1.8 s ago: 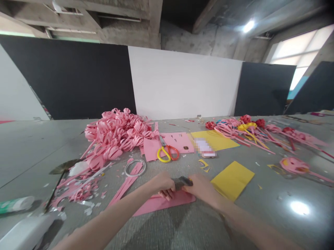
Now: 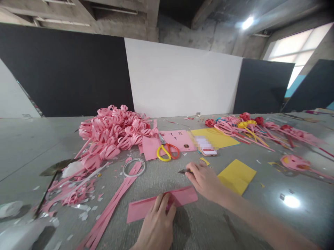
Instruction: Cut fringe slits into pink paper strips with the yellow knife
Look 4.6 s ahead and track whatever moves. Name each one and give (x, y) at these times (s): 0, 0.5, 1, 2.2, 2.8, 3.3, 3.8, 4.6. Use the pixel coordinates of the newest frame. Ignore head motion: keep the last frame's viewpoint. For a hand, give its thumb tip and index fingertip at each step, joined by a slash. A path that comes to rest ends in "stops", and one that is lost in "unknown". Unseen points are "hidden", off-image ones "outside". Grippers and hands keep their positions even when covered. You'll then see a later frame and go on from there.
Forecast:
yellow utility knife: (198, 174) (198, 180) (198, 181) (198, 181) (200, 181) (200, 180) (202, 180) (195, 183)
left hand: (163, 220)/(175, 205) (164, 218)/(176, 203) (164, 219)/(176, 203) (163, 219)/(176, 203) (163, 219)/(176, 203) (163, 219)/(176, 202) (163, 219)/(176, 202) (176, 216)/(184, 203)
right hand: (188, 172)/(188, 173) (186, 184)/(177, 183) (186, 185)/(176, 184) (186, 186)/(177, 185) (186, 185)/(179, 185) (188, 185)/(180, 185) (189, 185)/(182, 185) (187, 187)/(178, 173)

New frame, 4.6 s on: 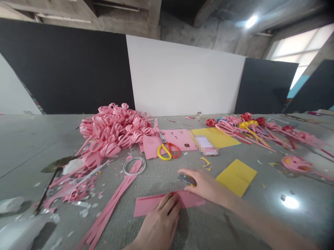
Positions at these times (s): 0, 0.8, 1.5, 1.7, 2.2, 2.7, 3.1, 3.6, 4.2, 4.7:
yellow utility knife: (195, 183) (195, 179) (199, 180) (198, 181) (199, 181) (200, 180) (202, 179) (202, 180) (204, 178) (192, 185)
right hand: (187, 187)/(179, 172) (185, 183)/(183, 169) (187, 185)/(178, 182) (186, 184)/(177, 182) (185, 185)/(178, 184) (186, 184)/(180, 183) (188, 184)/(182, 183) (188, 184)/(183, 184) (189, 180)/(184, 178) (186, 187)/(176, 173)

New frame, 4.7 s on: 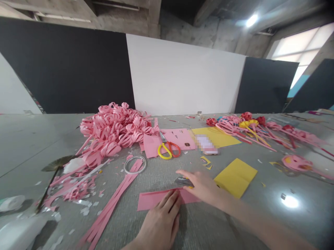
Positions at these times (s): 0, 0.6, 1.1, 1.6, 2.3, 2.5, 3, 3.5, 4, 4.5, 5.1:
yellow utility knife: (193, 184) (192, 184) (194, 180) (198, 179) (197, 180) (197, 180) (197, 179) (198, 180) (199, 180) stops
left hand: (176, 215)/(186, 198) (177, 216)/(186, 198) (175, 214)/(180, 200) (176, 214)/(176, 195) stops
right hand: (186, 186)/(177, 172) (189, 183)/(177, 172) (184, 182)/(179, 173) (186, 181)/(175, 179) (186, 184)/(173, 182) (185, 184)/(173, 182) (185, 184)/(174, 182) (185, 184)/(174, 183) stops

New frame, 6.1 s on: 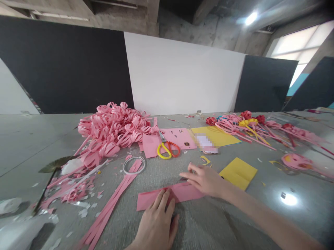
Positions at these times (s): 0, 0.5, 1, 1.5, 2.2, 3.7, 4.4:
yellow utility knife: (204, 177) (193, 185) (192, 185) (199, 172) (199, 179) (200, 178) (205, 176)
left hand: (175, 215)/(176, 198) (178, 218)/(182, 199) (178, 219)/(183, 200) (177, 217)/(179, 197) stops
right hand: (190, 178)/(181, 176) (187, 186)/(176, 172) (186, 183)/(175, 173) (189, 172)/(188, 169) (189, 181)/(178, 179) (187, 184)/(178, 181) (193, 177)/(185, 175)

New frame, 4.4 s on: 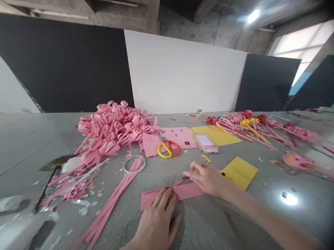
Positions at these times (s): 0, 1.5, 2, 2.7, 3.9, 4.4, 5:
yellow utility knife: (205, 176) (221, 167) (205, 167) (198, 178) (200, 178) (202, 177) (205, 176)
folded pink paper strip: (173, 194) (174, 188) (180, 191) stops
folded yellow paper sheet: (238, 174) (231, 183) (238, 174) stops
right hand: (193, 176)/(185, 174) (222, 176)/(220, 171) (193, 166)/(193, 166) (187, 180)/(174, 179) (188, 181)/(179, 180) (189, 181)/(181, 180) (194, 176)/(185, 176)

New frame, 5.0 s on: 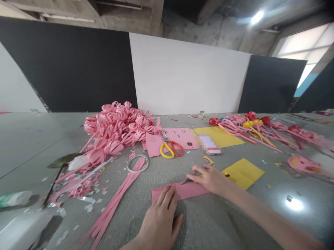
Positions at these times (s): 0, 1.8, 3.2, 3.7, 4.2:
yellow utility knife: (208, 176) (202, 182) (199, 181) stops
left hand: (179, 215)/(180, 195) (168, 206)/(173, 197) (170, 210)/(177, 199) stops
right hand: (197, 177)/(188, 176) (194, 178)/(194, 187) (187, 185)/(173, 183) stops

